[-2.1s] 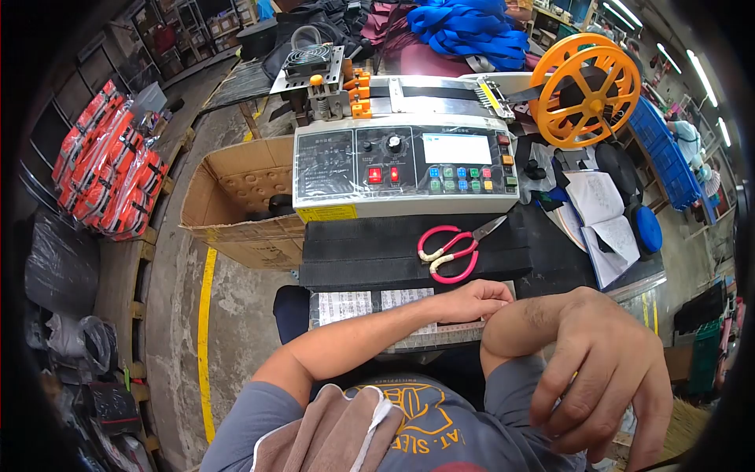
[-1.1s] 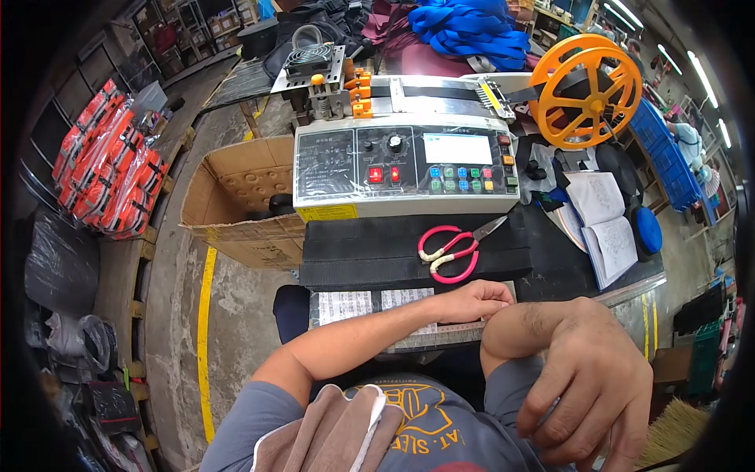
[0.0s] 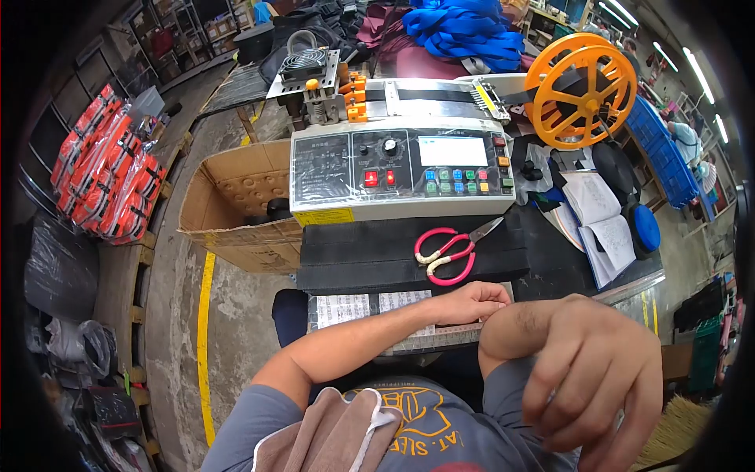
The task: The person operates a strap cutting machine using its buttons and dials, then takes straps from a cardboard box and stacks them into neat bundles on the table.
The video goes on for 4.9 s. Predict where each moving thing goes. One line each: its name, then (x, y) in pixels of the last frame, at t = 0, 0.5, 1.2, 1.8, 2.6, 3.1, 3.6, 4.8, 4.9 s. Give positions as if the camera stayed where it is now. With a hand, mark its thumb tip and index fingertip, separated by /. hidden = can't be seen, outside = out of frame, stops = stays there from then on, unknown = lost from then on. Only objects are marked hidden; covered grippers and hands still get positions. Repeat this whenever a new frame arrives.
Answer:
right hand: (613, 449)/(599, 437) (600, 471)/outside (607, 450)/(580, 450) (594, 467)/outside (589, 471)/outside (603, 462)/outside (552, 454)/outside (516, 467)/(522, 469) outside

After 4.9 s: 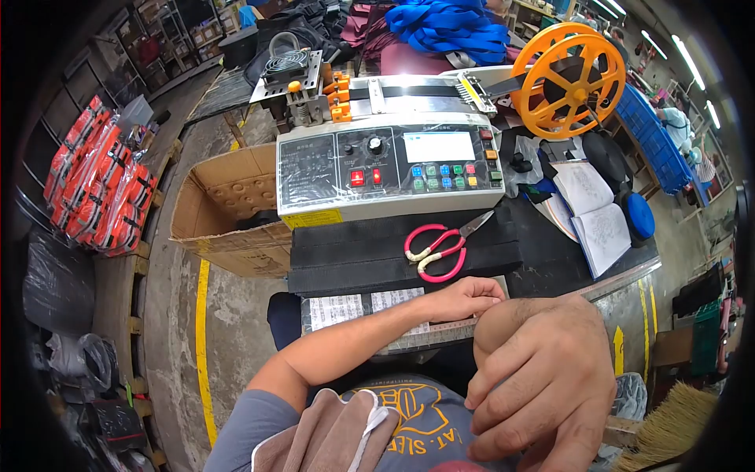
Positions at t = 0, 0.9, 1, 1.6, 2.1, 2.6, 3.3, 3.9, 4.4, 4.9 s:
left hand: (500, 303)/(504, 307) (501, 301)/(505, 306) (502, 300)/(505, 305) (501, 303)/(505, 306) (500, 296)/(509, 303) (500, 290)/(512, 301) (478, 252)/(514, 297) (491, 264)/(520, 301) (473, 244)/(513, 290) (494, 281)/(516, 292)
right hand: outside outside (529, 469)/outside (462, 461)/outside (483, 459)/(446, 460) (565, 439)/(556, 418) (529, 469)/(520, 425) (468, 375)/(453, 327) (531, 403)/(490, 428) (500, 398)/(468, 374)

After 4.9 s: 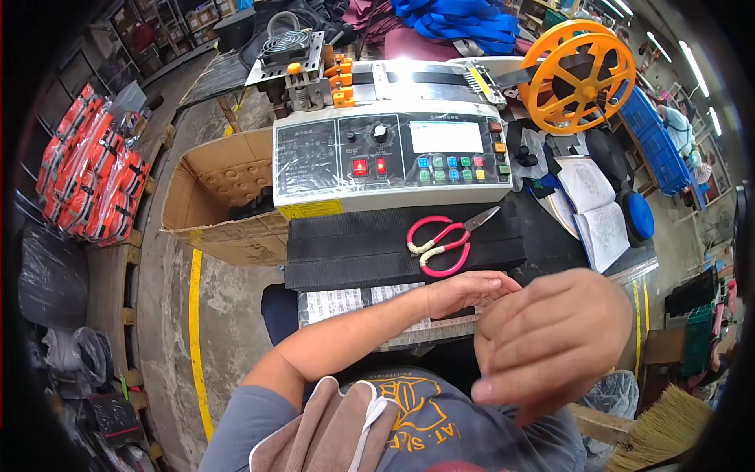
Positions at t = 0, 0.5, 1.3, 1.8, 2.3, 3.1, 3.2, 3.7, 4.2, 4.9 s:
left hand: (500, 280)/(521, 291) (492, 252)/(519, 281) (502, 284)/(517, 279) stops
right hand: (514, 410)/(485, 388) (530, 154)/(535, 136) (515, 154)/(505, 145) (512, 153)/(503, 148) (506, 147)/(500, 136) (503, 154)/(498, 143) stops

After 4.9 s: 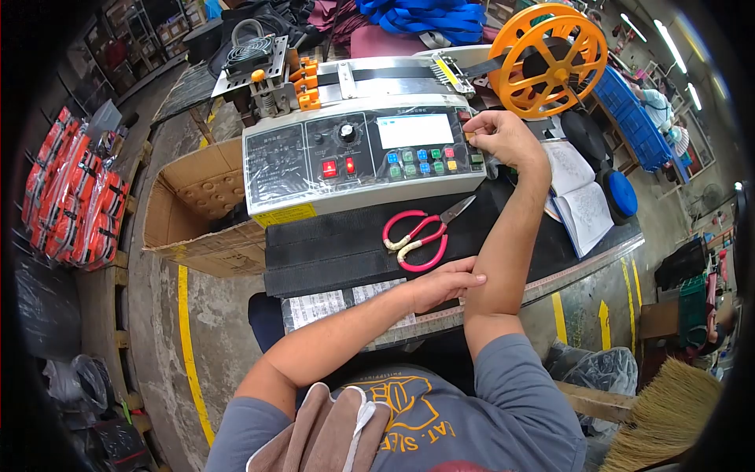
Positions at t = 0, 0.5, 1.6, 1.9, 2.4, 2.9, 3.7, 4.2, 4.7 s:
cardboard box: (203, 209) (203, 209) (203, 209) (203, 209) (203, 209) (203, 220) hidden (118, 80) outside
left hand: (484, 279)/(497, 263) (485, 280)/(497, 267) (463, 304)/(497, 283) (470, 321)/(493, 298) (181, 240)/(194, 240) (195, 234)/(206, 228) unknown
right hand: (472, 142)/(470, 133) (478, 118)/(479, 109) (583, 397)/(552, 386) (630, 373)/(626, 351) (372, 233)/(384, 189) (311, 221)/(327, 177) (192, 242)/(253, 55) unknown

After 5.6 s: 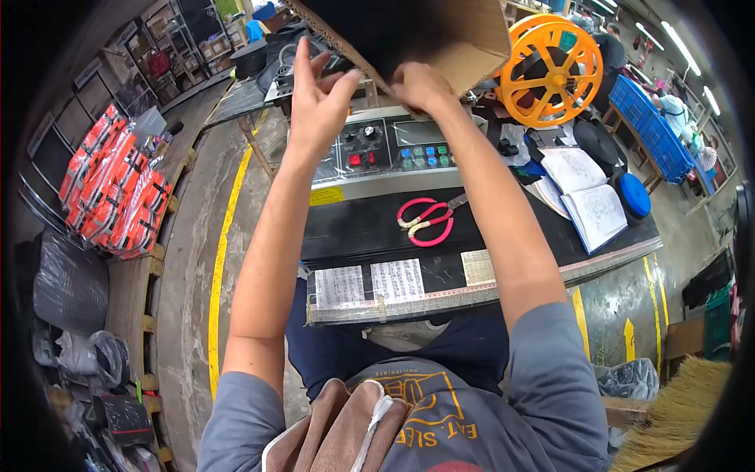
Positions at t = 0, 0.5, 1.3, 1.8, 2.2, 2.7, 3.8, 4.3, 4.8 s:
cardboard box: (407, 41) (450, 58) (409, 122) stops
black strap: hidden hidden (411, 84) (449, 151) (397, 277) (394, 266) (389, 268) hidden hidden
black strap: hidden hidden (365, 152) (365, 152) (365, 152) (365, 152) (401, 247) (395, 267) (385, 266)
left hand: (356, 73)/(301, 44) (360, 31)/outside (347, 112)/(334, 63) (415, 161)/(411, 144) (313, 287)/(302, 296) (294, 258)/(288, 266) (359, 214)/(363, 214) (313, 280)/(308, 285) (326, 273)/(316, 250)
right hand: (398, 85)/(401, 77) (389, 90)/(398, 70) (412, 81)/(417, 75) (491, 152)/(493, 142) (484, 266)/(493, 258) (498, 242)/(503, 241) (469, 284)/(470, 282) (492, 254)/(502, 244) (467, 247)/(473, 242)

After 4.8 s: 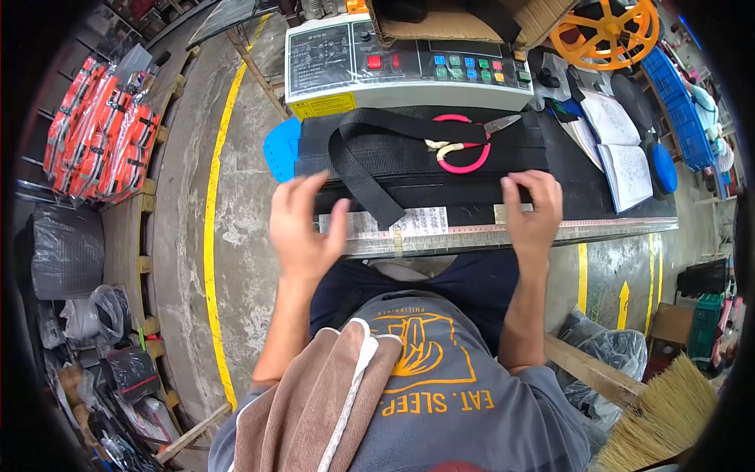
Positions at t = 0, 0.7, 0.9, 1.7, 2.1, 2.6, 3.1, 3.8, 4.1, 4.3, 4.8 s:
black strap: (352, 127) (411, 239) (406, 230) (425, 201) (429, 199) (425, 199) hidden hidden hidden hidden hidden
black strap: hidden hidden hidden hidden hidden (492, 11) (441, 76) (430, 204) (422, 198) stops
left hand: (335, 201)/(321, 174) (385, 252)/(375, 230) (325, 246)/(326, 225) (304, 226)/(295, 206) (320, 221)/(305, 207) (328, 230)/(322, 213) (453, 215)/(460, 140) (320, 215)/(318, 227) (319, 210)/(299, 205) (328, 221)/(303, 207) (334, 220)/(319, 198)
right hand: (507, 182)/(516, 178) (435, 256)/(447, 193) (491, 248)/(484, 224) (541, 214)/(546, 193) (538, 201)/(544, 187) (515, 46)/(509, 27) (489, 182)/(478, 165) (544, 193)/(549, 186) (537, 193)/(544, 184) (529, 207)/(537, 192) (467, 72)/(468, 71)

